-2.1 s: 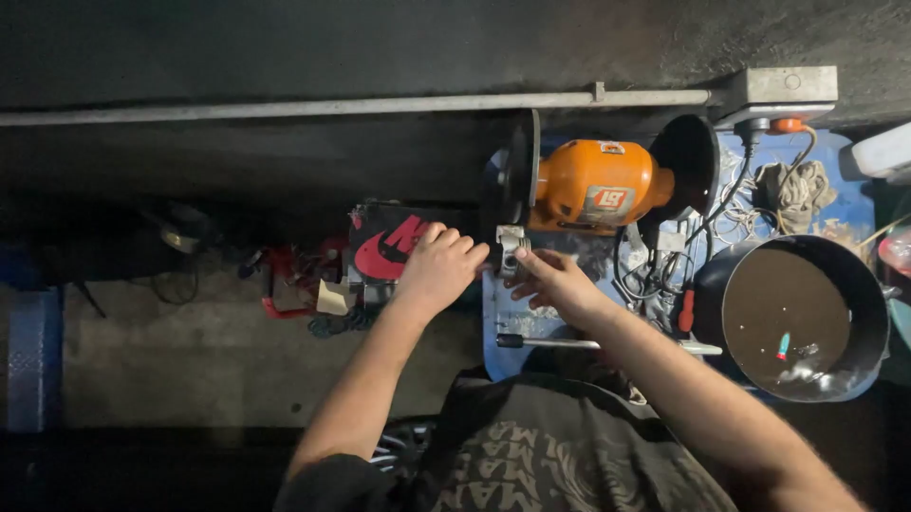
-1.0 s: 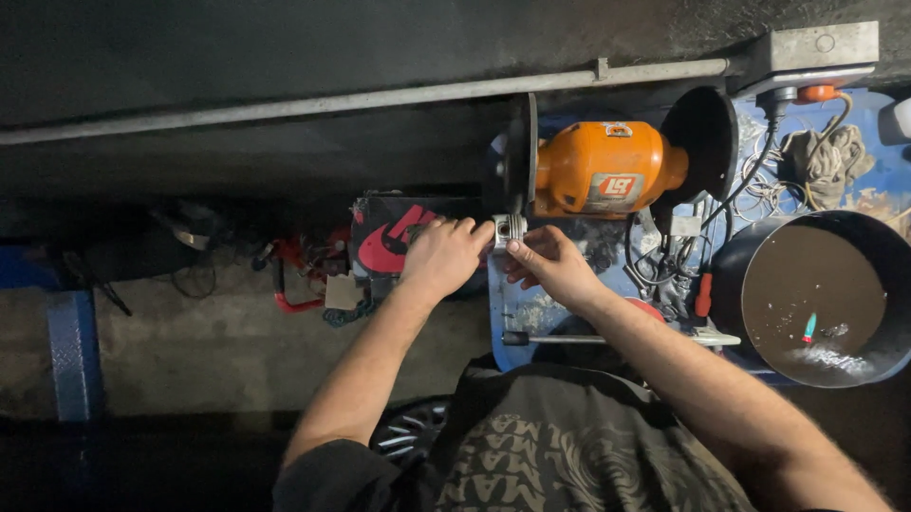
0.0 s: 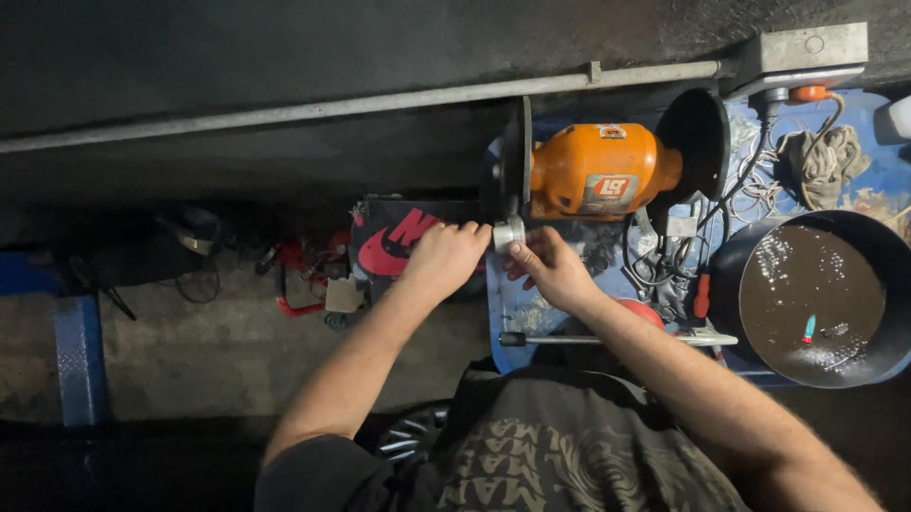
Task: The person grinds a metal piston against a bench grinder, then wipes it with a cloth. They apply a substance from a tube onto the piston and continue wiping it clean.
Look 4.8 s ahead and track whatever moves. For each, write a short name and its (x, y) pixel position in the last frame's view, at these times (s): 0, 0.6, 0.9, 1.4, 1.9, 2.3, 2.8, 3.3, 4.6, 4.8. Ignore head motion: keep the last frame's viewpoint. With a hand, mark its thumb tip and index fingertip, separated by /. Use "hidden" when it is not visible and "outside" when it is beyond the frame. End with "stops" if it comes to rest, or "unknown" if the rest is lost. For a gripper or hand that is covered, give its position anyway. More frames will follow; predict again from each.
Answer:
metal piston with connecting rod: (508, 236) (506, 233) (503, 236) (498, 240) (509, 243) (508, 240) (507, 236) (509, 264) (522, 255) (521, 248)
left hand: (475, 241)/(482, 237) (469, 253)/(473, 249) (482, 256)/(476, 261) (485, 245)/(483, 250) (482, 262)/(487, 249) (481, 248)/(488, 231) (486, 252)/(488, 235) (488, 279)/(489, 268) (488, 273)/(494, 258) (491, 260)/(493, 248)
right hand: (512, 243)/(521, 242) (507, 245)/(522, 243) (508, 248)/(521, 240) (506, 262)/(518, 243) (513, 275)/(522, 227) (512, 265)/(523, 231) (513, 257)/(522, 230) (510, 304)/(529, 237) (525, 290)/(534, 224) (524, 283)/(542, 220)

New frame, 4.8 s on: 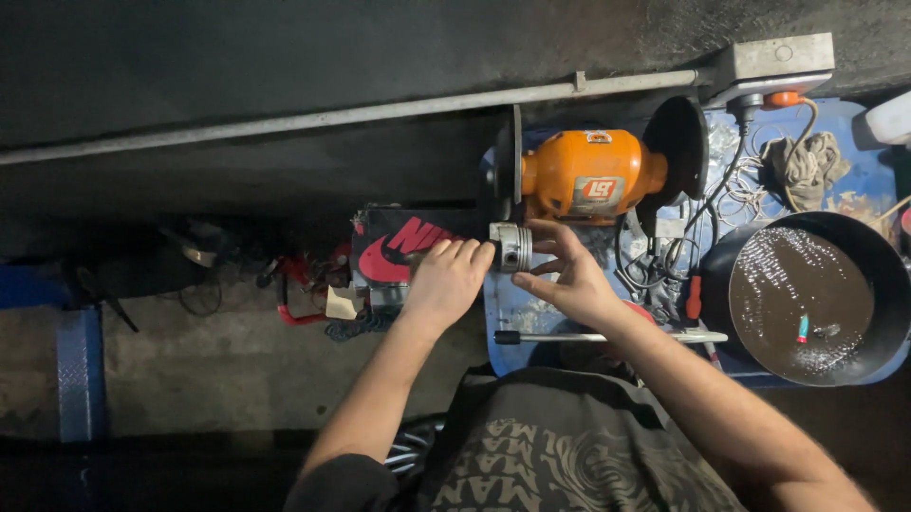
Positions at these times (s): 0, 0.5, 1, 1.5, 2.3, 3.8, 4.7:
metal piston with connecting rod: (512, 249) (507, 242) (510, 237) (508, 244) (508, 238) (506, 235) (540, 256)
left hand: (484, 261)/(486, 250) (482, 255)/(485, 247) (484, 251)/(489, 242) (490, 250)/(494, 245) (487, 247)/(486, 235) (492, 243)/(478, 249) (503, 255)/(499, 256)
right hand: (515, 282)/(532, 222) (508, 264)/(527, 218) (509, 252)/(529, 222) (510, 227)/(520, 238) (505, 246)/(516, 230) (505, 223)/(515, 245) (535, 293)/(555, 226)

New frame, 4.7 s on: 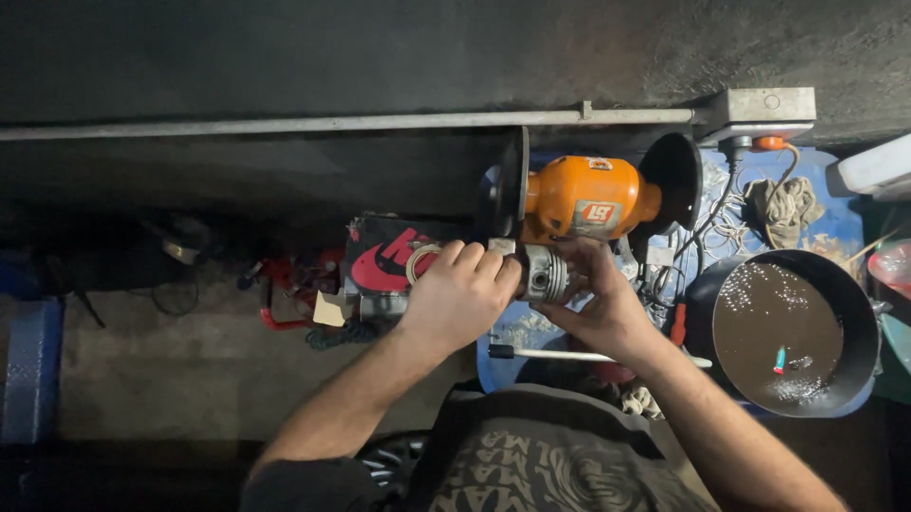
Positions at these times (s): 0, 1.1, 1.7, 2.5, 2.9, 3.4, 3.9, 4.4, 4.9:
metal piston with connecting rod: (542, 273) (539, 280) (535, 292) (529, 297) (528, 285) (508, 264) (505, 255) stops
left hand: (507, 270)/(502, 271) (512, 278)/(497, 279) (511, 284)/(507, 275) (504, 292)/(506, 275) (508, 306)/(497, 279) (486, 296)/(487, 259) (478, 257)/(485, 247) (478, 249)/(483, 250) (476, 250)/(477, 253)
right hand: (535, 309)/(559, 245) (526, 313)/(536, 293) (519, 317)/(532, 283) (514, 326)/(529, 265) (544, 254)/(523, 281) (508, 292)/(516, 240) (505, 262)/(519, 260) (503, 269)/(519, 271) (503, 270)/(525, 260)

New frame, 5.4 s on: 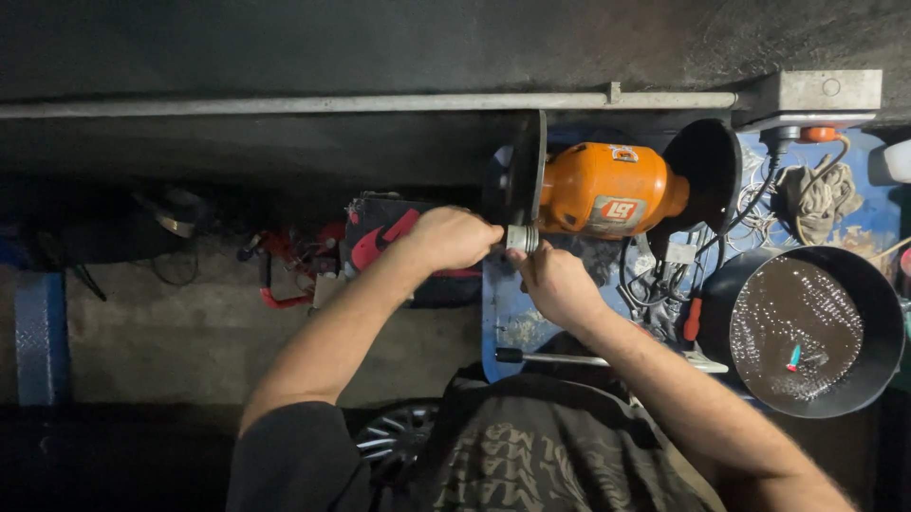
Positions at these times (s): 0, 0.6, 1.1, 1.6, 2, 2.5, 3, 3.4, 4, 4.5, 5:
metal piston with connecting rod: (521, 239) (536, 262) (548, 313) (562, 315) (565, 322) (558, 327) (562, 329) (548, 331) (543, 339) (549, 353) (545, 353)
left hand: (489, 246)/(486, 243) (497, 260)/(500, 260) (523, 304)/(521, 289) (505, 316)/(544, 300) (524, 327)/(554, 313) (501, 320)/(546, 308) (507, 336)/(547, 316) (514, 334)/(518, 318) (493, 342)/(524, 319) (491, 344)/(536, 329) (498, 359)/(529, 329)
right hand: (512, 252)/(530, 271) (530, 285)/(540, 257) (548, 348)/(565, 271) (563, 339)/(565, 275) (545, 330)/(565, 283) (535, 358)/(553, 296) (552, 343)/(560, 284) (526, 381)/(553, 289) (569, 315)/(543, 293) (551, 377)/(532, 299) (547, 364)/(530, 310)

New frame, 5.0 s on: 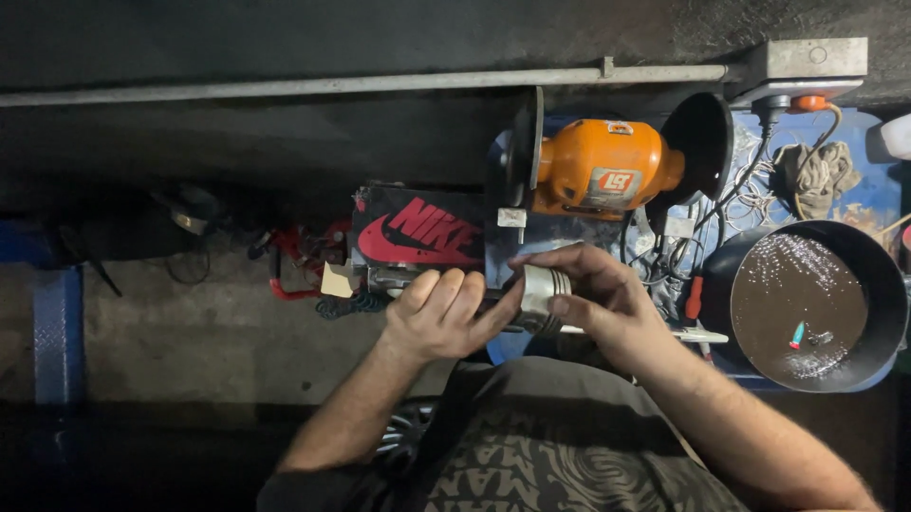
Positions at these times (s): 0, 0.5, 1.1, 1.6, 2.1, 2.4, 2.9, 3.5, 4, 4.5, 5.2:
metal piston with connecting rod: (542, 299) (542, 303) (513, 256) (510, 230) (508, 222) (509, 222) (507, 227) (538, 288) (546, 321) (545, 350) (511, 261)
left hand: (497, 306)/(526, 277) (509, 313)/(525, 283) (488, 262)/(500, 242) (482, 240)/(499, 222) (476, 233)/(498, 216) (477, 232)/(496, 219) (481, 237)/(490, 231) (493, 296)/(518, 285) (505, 320)/(524, 302) (507, 358)/(529, 333) (473, 268)/(475, 263)
right hand: (543, 307)/(527, 261) (554, 303)/(524, 259) (512, 275)/(516, 248) (513, 250)/(520, 247) (510, 235)/(520, 240) (512, 229)/(524, 246) (513, 220)/(530, 252) (523, 322)/(561, 245) (538, 357)/(555, 310) (555, 387)/(564, 309) (513, 287)/(516, 238)

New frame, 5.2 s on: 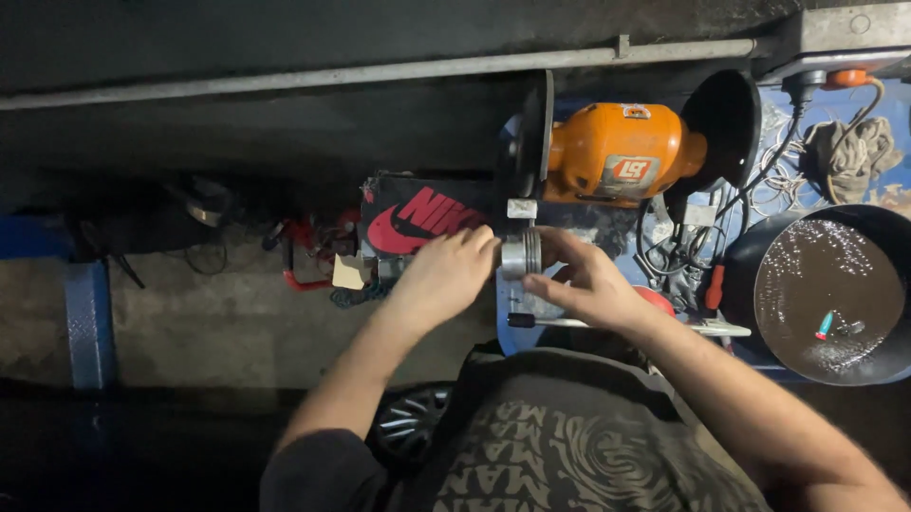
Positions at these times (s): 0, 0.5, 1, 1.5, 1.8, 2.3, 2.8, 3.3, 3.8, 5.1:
metal piston with connecting rod: (521, 253) (519, 221) (517, 216) (517, 214) (523, 214) (514, 232) (516, 222) (512, 218) (514, 217) (546, 335)
left hand: (482, 261)/(485, 255) (490, 248)/(487, 235) (506, 224)/(490, 232) (479, 229)/(487, 219) (492, 210)/(491, 212) (493, 248)/(485, 237) (494, 231)/(499, 221) (489, 225)/(497, 209) (485, 224)/(498, 207) (481, 308)/(526, 317)
right hand: (523, 281)/(526, 230) (524, 236)/(534, 220) (522, 223)/(529, 223) (522, 234)/(528, 216) (530, 240)/(539, 213) (521, 249)/(527, 222) (525, 217)/(532, 218) (522, 220)/(530, 210) (523, 250)/(530, 212) (556, 391)/(554, 291)

